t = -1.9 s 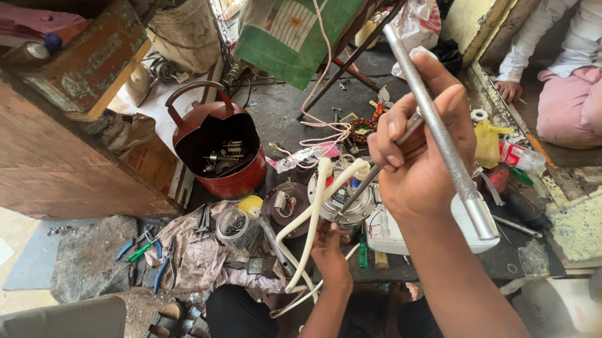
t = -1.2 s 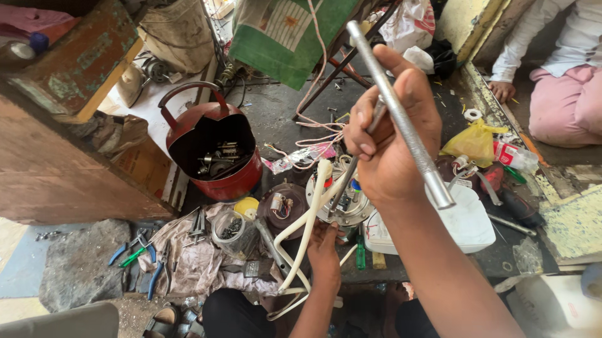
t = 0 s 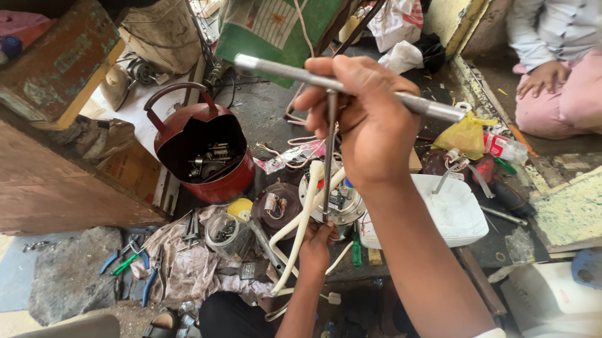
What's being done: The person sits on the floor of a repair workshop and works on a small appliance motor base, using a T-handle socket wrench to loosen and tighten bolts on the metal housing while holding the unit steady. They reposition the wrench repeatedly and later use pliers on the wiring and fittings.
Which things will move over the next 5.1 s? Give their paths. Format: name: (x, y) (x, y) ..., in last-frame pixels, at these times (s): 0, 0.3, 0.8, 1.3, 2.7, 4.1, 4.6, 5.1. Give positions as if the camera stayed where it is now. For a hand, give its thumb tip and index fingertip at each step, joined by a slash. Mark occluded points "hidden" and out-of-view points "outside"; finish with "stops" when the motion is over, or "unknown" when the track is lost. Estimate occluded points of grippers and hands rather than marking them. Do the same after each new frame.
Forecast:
T-handle socket wrench: (332, 117) (352, 103) (360, 104) (379, 109) (372, 121) (364, 107) (394, 128) (360, 105)
left hand: (329, 223)/(328, 224) (329, 225)/(322, 222) (335, 229)/(326, 222) (318, 220)/(321, 221) (329, 224)/(318, 200) (325, 227)/(329, 211) stops
right hand: (352, 64)/(312, 70) (377, 60)/(339, 61) (381, 64)/(351, 74) (392, 73)/(364, 77) (426, 66)/(343, 96) (431, 49)/(360, 80) (386, 56)/(368, 134) (381, 75)/(349, 78)

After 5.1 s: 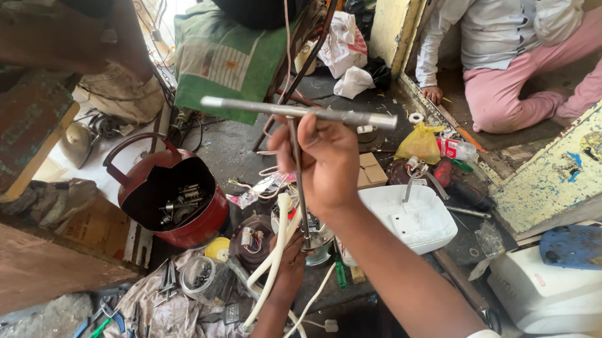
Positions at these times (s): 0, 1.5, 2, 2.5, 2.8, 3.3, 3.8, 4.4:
T-handle socket wrench: (293, 139) (317, 173) (322, 135) (329, 133) (336, 141) (336, 136) (313, 144) (318, 136)
left hand: (301, 247)/(306, 233) (313, 253)/(309, 237) (312, 250)/(309, 236) (314, 247)/(311, 235) (316, 253)/(308, 236) (311, 256)/(308, 247) (308, 247)/(312, 247) (310, 248)/(315, 247)
right hand: (305, 111)/(281, 117) (317, 182)/(308, 170) (330, 132)/(315, 139) (336, 137)/(322, 132) (349, 130)/(336, 131) (346, 132)/(329, 127) (323, 141)/(307, 134) (329, 126)/(314, 128)

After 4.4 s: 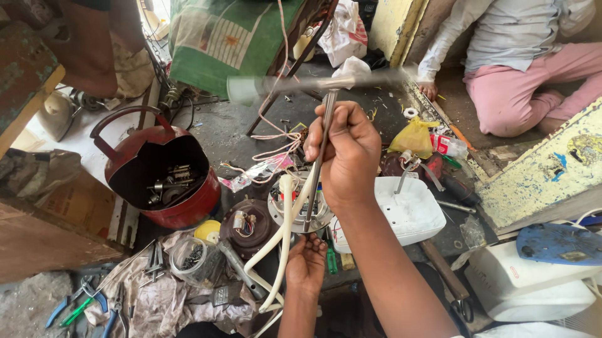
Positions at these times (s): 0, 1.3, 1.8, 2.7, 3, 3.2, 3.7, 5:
T-handle socket wrench: (327, 117) (475, 247) (467, 293) (432, 298) (431, 296) (431, 295) (422, 297) (419, 295)
left hand: (302, 234)/(307, 232) (298, 238)/(302, 237) (316, 262)/(318, 273) (357, 207)/(360, 208) (360, 216)/(344, 210) (361, 263)/(358, 250) (333, 258)/(326, 239) (320, 169)/(301, 166)
right hand: (340, 108)/(324, 110) (480, 242)/(473, 242) (476, 286)/(468, 287) (451, 286)/(439, 282) (449, 284)/(435, 280) (447, 282)/(435, 279) (442, 277)/(432, 279) (439, 273)/(429, 276)

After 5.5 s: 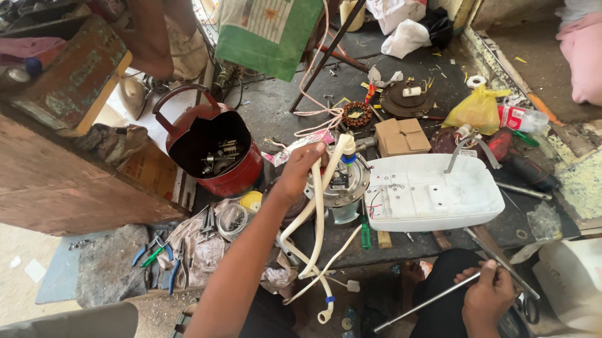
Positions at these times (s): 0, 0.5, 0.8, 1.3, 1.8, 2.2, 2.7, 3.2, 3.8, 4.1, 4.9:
T-handle socket wrench: (466, 281) (464, 282) (466, 282) (468, 280) (481, 281) (520, 151) (431, 106) (402, 67) (397, 81) (416, 72) (377, 74)
left hand: (322, 144)/(324, 165) (355, 144)/(351, 157) (338, 166)/(342, 165) (372, 141)/(363, 141) (347, 174)/(354, 130) (358, 166)/(346, 120) (353, 156)/(334, 122) (350, 156)/(328, 125) (373, 159)/(326, 121) (362, 158)/(328, 125) (360, 161)/(329, 123)
right hand: (492, 261)/(479, 264) (490, 261)/(477, 264) (493, 262)/(480, 265) (494, 259)/(481, 262) (506, 257)/(493, 250) (561, 142)/(524, 133) (446, 109)/(439, 63) (445, 49)/(421, 38) (457, 33)/(414, 47) (452, 8)/(406, 43) (381, 31)/(368, 47)

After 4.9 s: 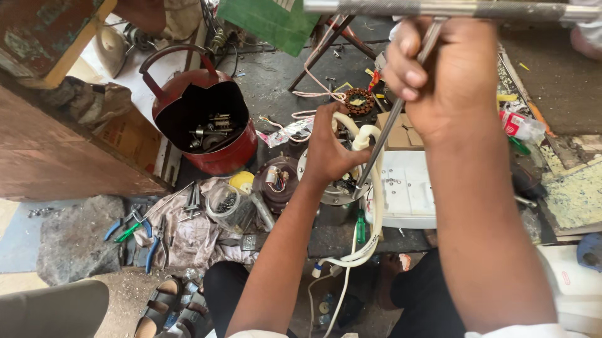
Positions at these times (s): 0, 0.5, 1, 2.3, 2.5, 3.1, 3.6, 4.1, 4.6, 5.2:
T-handle socket wrench: (423, 54) (434, 55) (436, 55) (454, 54) (456, 60) (569, 140) (563, 188) (441, 102) (386, 51) (392, 93)
right hand: (439, 3)/(421, 20) outside/(405, 41) (441, 59)/(432, 59) (465, 64)/(462, 65) (469, 48)/(441, 58) outside/(547, 133) outside/(536, 185) (478, 92)/(418, 100) (370, 34)/outside outside/(394, 59)

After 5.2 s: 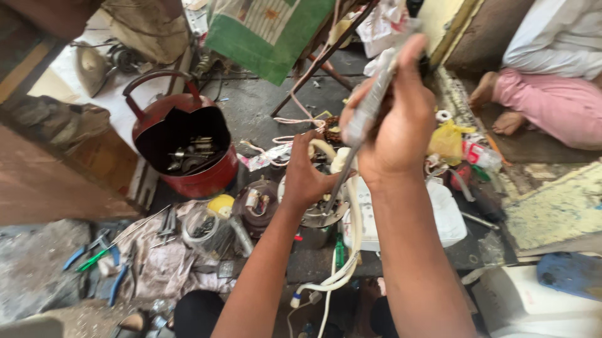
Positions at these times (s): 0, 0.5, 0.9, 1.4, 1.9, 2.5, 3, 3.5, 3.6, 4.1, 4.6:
T-handle socket wrench: (365, 127) (382, 102) (391, 101) (374, 112) (388, 89) (387, 90) (370, 92) (368, 87) (368, 92) (367, 96) (342, 118)
left hand: (353, 175)/(318, 133) (347, 171)/(317, 133) (333, 187)/(308, 147) (304, 240)/(307, 194) (300, 229)/(306, 197) (306, 226)/(306, 202) (304, 224)/(303, 212) (305, 220)/(304, 216) (304, 220)/(305, 215) (306, 236)/(301, 213) (287, 206)/(310, 225)
right hand: (422, 49)/(366, 97) (446, 90)/(394, 78) (418, 85)/(389, 87) (385, 97)/(374, 89) (396, 85)/(384, 96) (396, 88)/(376, 90) (381, 87)/(365, 90) (379, 83)/(372, 92) (379, 83)/(368, 84) (399, 74)/(369, 81) (379, 99)/(343, 100)

